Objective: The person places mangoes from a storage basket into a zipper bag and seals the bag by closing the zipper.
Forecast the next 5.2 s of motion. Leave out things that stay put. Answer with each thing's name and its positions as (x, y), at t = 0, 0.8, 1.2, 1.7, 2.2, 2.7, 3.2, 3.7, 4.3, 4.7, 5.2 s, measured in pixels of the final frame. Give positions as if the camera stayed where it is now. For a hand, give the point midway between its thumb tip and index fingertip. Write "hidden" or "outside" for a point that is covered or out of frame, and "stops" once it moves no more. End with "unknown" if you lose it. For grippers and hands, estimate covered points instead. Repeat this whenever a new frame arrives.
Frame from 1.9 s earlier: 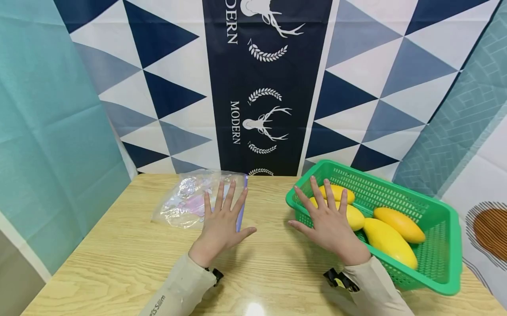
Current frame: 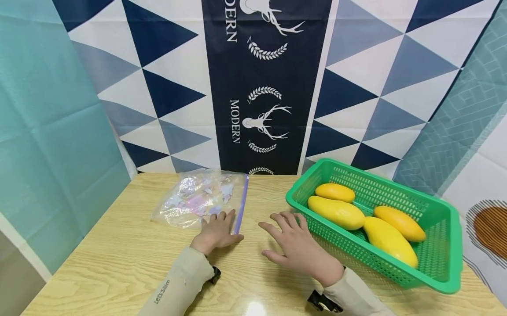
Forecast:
clear zipper bag with purple seal: (204, 198) (205, 200) (211, 192) (238, 192) (259, 208) (256, 213) (249, 218) (250, 216) (241, 216) stops
left hand: (247, 223) (239, 222) (234, 207) (242, 207) (251, 217) (257, 222) (271, 222) (255, 207) (235, 192) (230, 189) (235, 194)
right hand: (270, 238) (300, 210) (305, 205) (291, 210) (283, 217) (290, 216) (283, 227) (286, 236) (288, 237) (291, 241) (292, 237)

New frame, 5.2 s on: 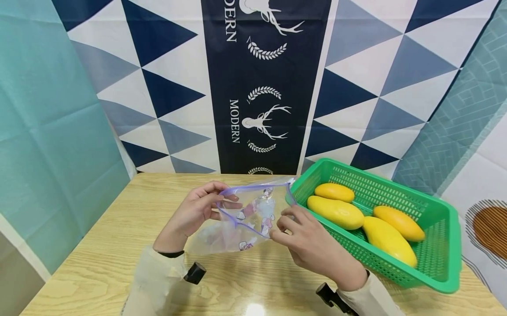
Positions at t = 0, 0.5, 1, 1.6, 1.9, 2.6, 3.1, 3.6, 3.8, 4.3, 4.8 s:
left hand: (234, 194) (243, 198) (244, 198) (242, 198) (242, 198) (242, 199) (244, 199) (246, 201) stops
right hand: (291, 237) (288, 235) (283, 232) (294, 221) (307, 213) (334, 196) (341, 188) (355, 190) (352, 195) (354, 208) (354, 216)

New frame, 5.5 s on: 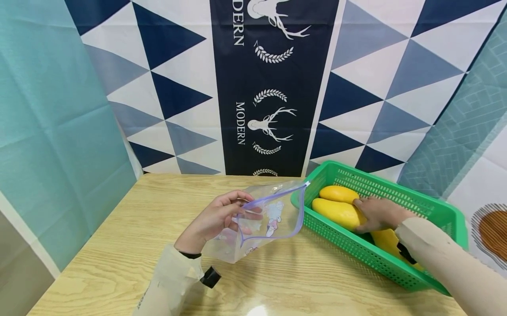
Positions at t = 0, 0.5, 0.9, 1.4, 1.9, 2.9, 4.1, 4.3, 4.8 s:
large yellow mango: (341, 214) (341, 213) (342, 209) (340, 204) (339, 203) (346, 183) (352, 175) stops
right hand: (363, 222) (363, 216) (363, 208) (360, 199) (357, 198) (369, 181) (377, 176) stops

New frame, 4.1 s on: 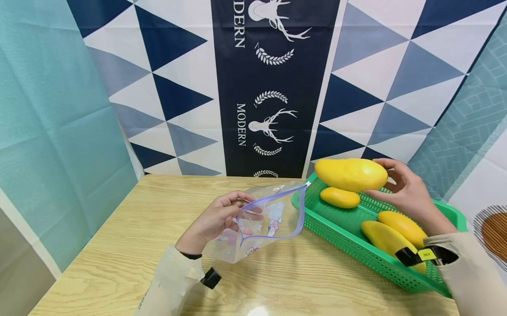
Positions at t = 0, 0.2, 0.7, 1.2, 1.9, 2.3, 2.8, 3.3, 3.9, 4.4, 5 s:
large yellow mango: (352, 175) (352, 173) (350, 174) (344, 185) (328, 201) (315, 210) (304, 211) (296, 211) (288, 212) (281, 213) (270, 222)
right hand: (378, 177) (380, 176) (381, 178) (376, 189) (362, 206) (349, 212) (331, 212) (318, 210) (304, 211) (295, 212) (287, 219)

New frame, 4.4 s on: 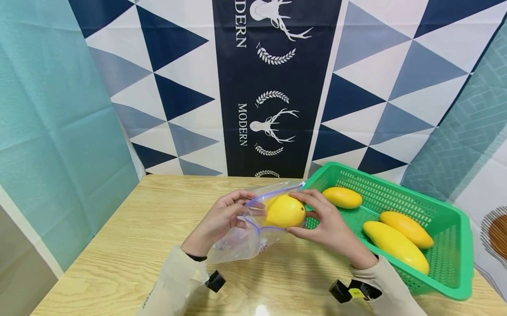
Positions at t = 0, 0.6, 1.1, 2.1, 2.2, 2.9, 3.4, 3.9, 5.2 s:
clear zipper bag with purple seal: (255, 223) (257, 228) (259, 230) (262, 231) stops
large yellow mango: (282, 214) (272, 223) (259, 232) stops
right hand: (296, 212) (289, 219) (288, 222) (306, 223) (308, 223) (324, 214) (335, 206) (341, 200) (357, 194)

